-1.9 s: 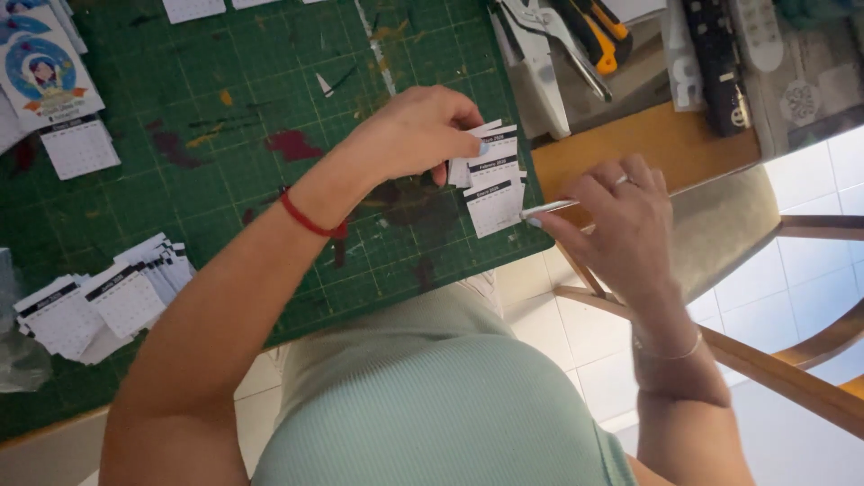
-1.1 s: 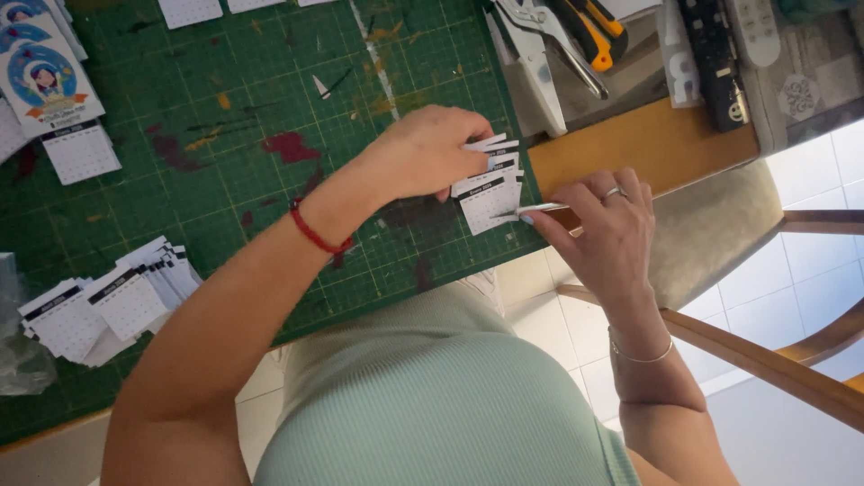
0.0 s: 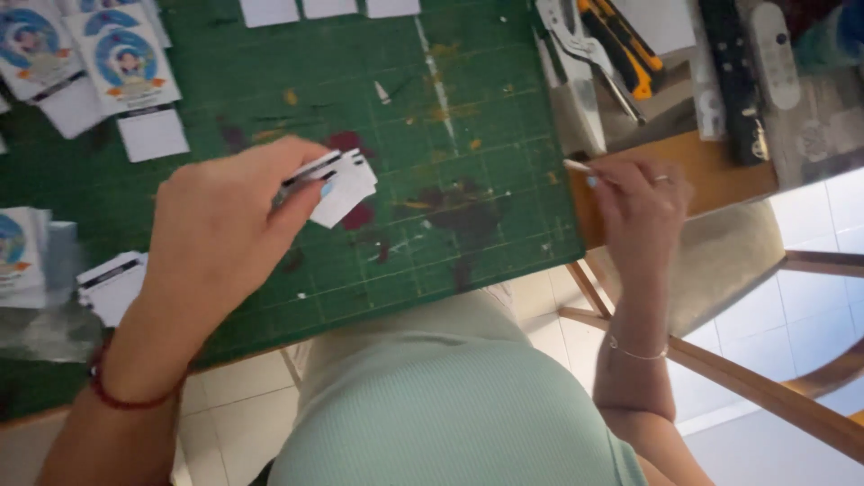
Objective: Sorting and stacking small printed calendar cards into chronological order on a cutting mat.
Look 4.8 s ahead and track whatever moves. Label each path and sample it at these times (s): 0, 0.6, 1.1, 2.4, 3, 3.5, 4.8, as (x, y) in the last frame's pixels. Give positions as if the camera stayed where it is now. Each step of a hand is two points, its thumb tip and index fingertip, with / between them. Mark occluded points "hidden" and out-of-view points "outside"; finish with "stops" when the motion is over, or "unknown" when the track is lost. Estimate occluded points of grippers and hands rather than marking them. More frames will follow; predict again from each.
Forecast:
small stack of calendar pages: (339, 184) (391, 173) (378, 144) stops
slim silver craft knife: (594, 171) (599, 214) stops
left hand: (313, 184)/(326, 157) (331, 183)/(352, 188) (349, 158)/(336, 118) (357, 160)/(363, 129) (355, 162)/(363, 131) (361, 163)/(368, 138) (356, 162)/(353, 146)
right hand: (598, 176)/(594, 166) (415, 178)/(394, 126) (407, 143)/(405, 142) (410, 142)/(408, 127) (409, 137)/(404, 102) (402, 156)/(398, 149) (401, 146)/(394, 138)

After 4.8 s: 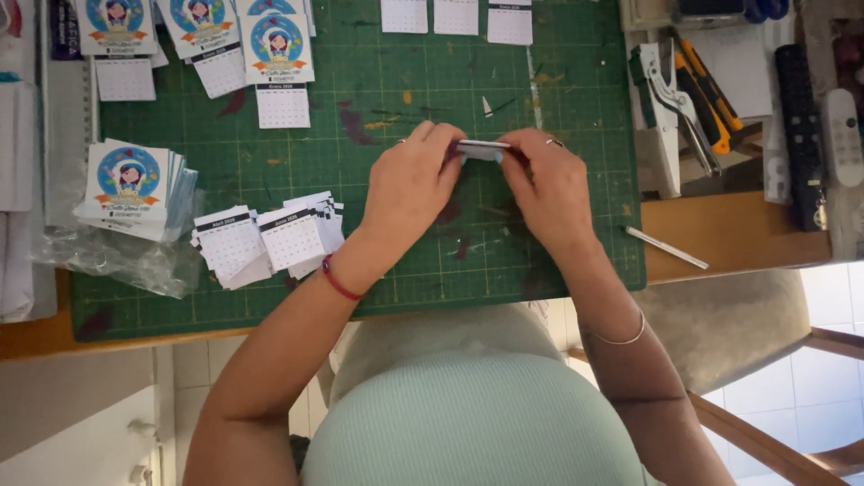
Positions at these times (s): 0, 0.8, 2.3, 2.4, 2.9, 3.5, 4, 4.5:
small stack of calendar pages: (481, 150) (484, 151) (474, 160) (471, 159) (472, 157) (459, 167) (490, 175) (489, 186)
left hand: (459, 161)/(461, 147) (457, 155)/(459, 157) (445, 164)/(452, 160) (445, 164)/(453, 160) (443, 164)/(453, 160) (426, 176)/(426, 179) (254, 168)/(234, 116) (111, 192)/(113, 146)
right hand: (503, 154)/(499, 145) (505, 154)/(502, 153) (495, 167)/(494, 162) (497, 165)/(494, 157) (499, 164)/(495, 162) (483, 179)/(481, 177) (510, 189)/(508, 195) (509, 197)/(508, 197)

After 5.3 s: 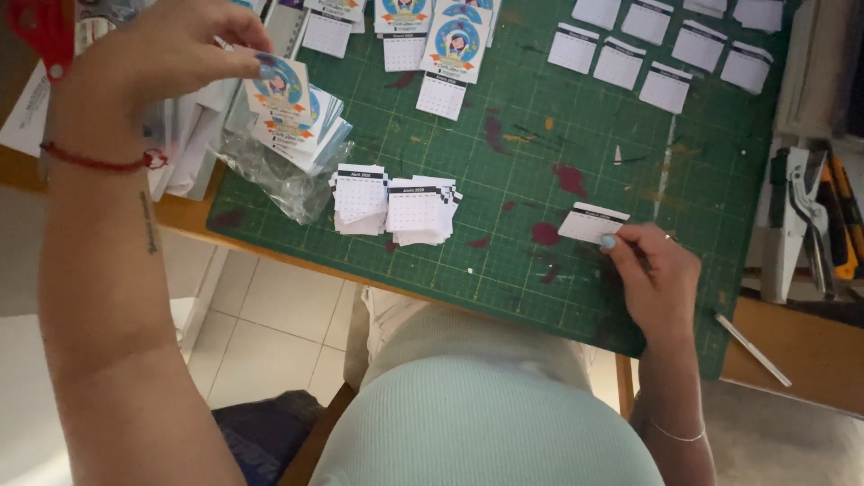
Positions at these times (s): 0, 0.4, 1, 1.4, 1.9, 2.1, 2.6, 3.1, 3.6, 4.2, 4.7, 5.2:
small stack of calendar pages: (593, 224) (589, 225) (580, 232) (578, 232) (576, 233) (581, 231) (583, 232) (582, 234) (583, 236) (584, 237) (597, 239) (601, 229)
illustrated card with blue logo: (279, 89) (339, 47) (608, 184) (596, 186) (602, 172) (600, 158) (603, 186) (602, 180) (599, 186) (603, 188) (607, 188) (600, 177)
left hand: (259, 71)/(265, 62) (309, 67)/(334, 31) (584, 189)/(603, 133) (581, 185)/(593, 160) (583, 177)/(596, 135) (576, 169)/(601, 152) (592, 200)/(607, 163) (598, 188)/(591, 183) (596, 193)/(593, 183) (592, 196)/(598, 172) (606, 206)/(603, 189) (600, 209)/(594, 205)
right hand: (613, 241)/(610, 240) (611, 241)/(609, 240) (603, 248)/(601, 244) (601, 247)/(597, 243) (600, 249)/(594, 252) (603, 245)/(598, 253) (606, 241)/(602, 246) (607, 244)/(601, 249) (606, 247)/(601, 257) (604, 248)/(596, 247) (616, 223)/(615, 235) (611, 221)/(604, 230)

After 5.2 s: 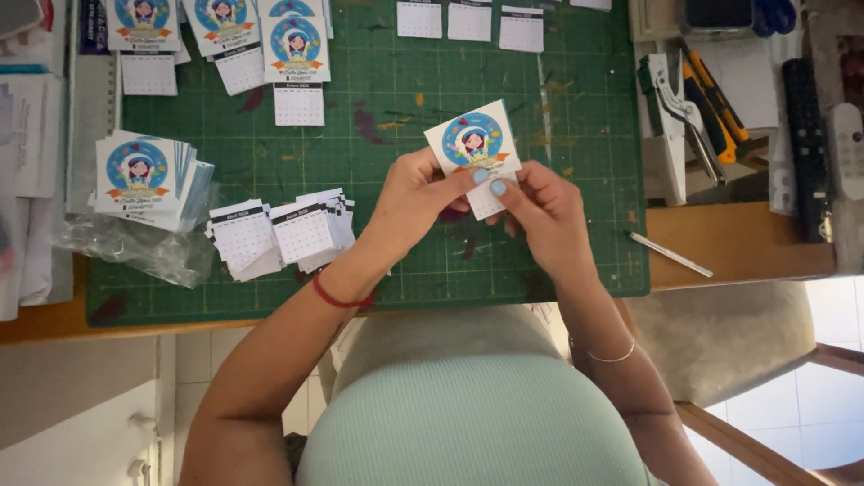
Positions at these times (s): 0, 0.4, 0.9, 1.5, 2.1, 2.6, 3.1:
small stack of calendar pages: (491, 196) (493, 194) (493, 193) (492, 194) (491, 196) (510, 206) (497, 187)
illustrated card with blue logo: (474, 144) (469, 137) (468, 134) (468, 135) (470, 139) (484, 153) (457, 134)
left hand: (483, 177)/(478, 173) (476, 169)/(473, 167) (482, 168)/(477, 175) (480, 168)/(475, 179) (484, 161)/(481, 168) (489, 190)/(483, 197) (469, 174)/(471, 172)
right hand: (497, 185)/(495, 195) (498, 186)/(495, 192) (498, 186)/(493, 190) (497, 186)/(493, 192) (493, 184)/(493, 178) (514, 180)/(515, 180) (600, 148)/(641, 105)

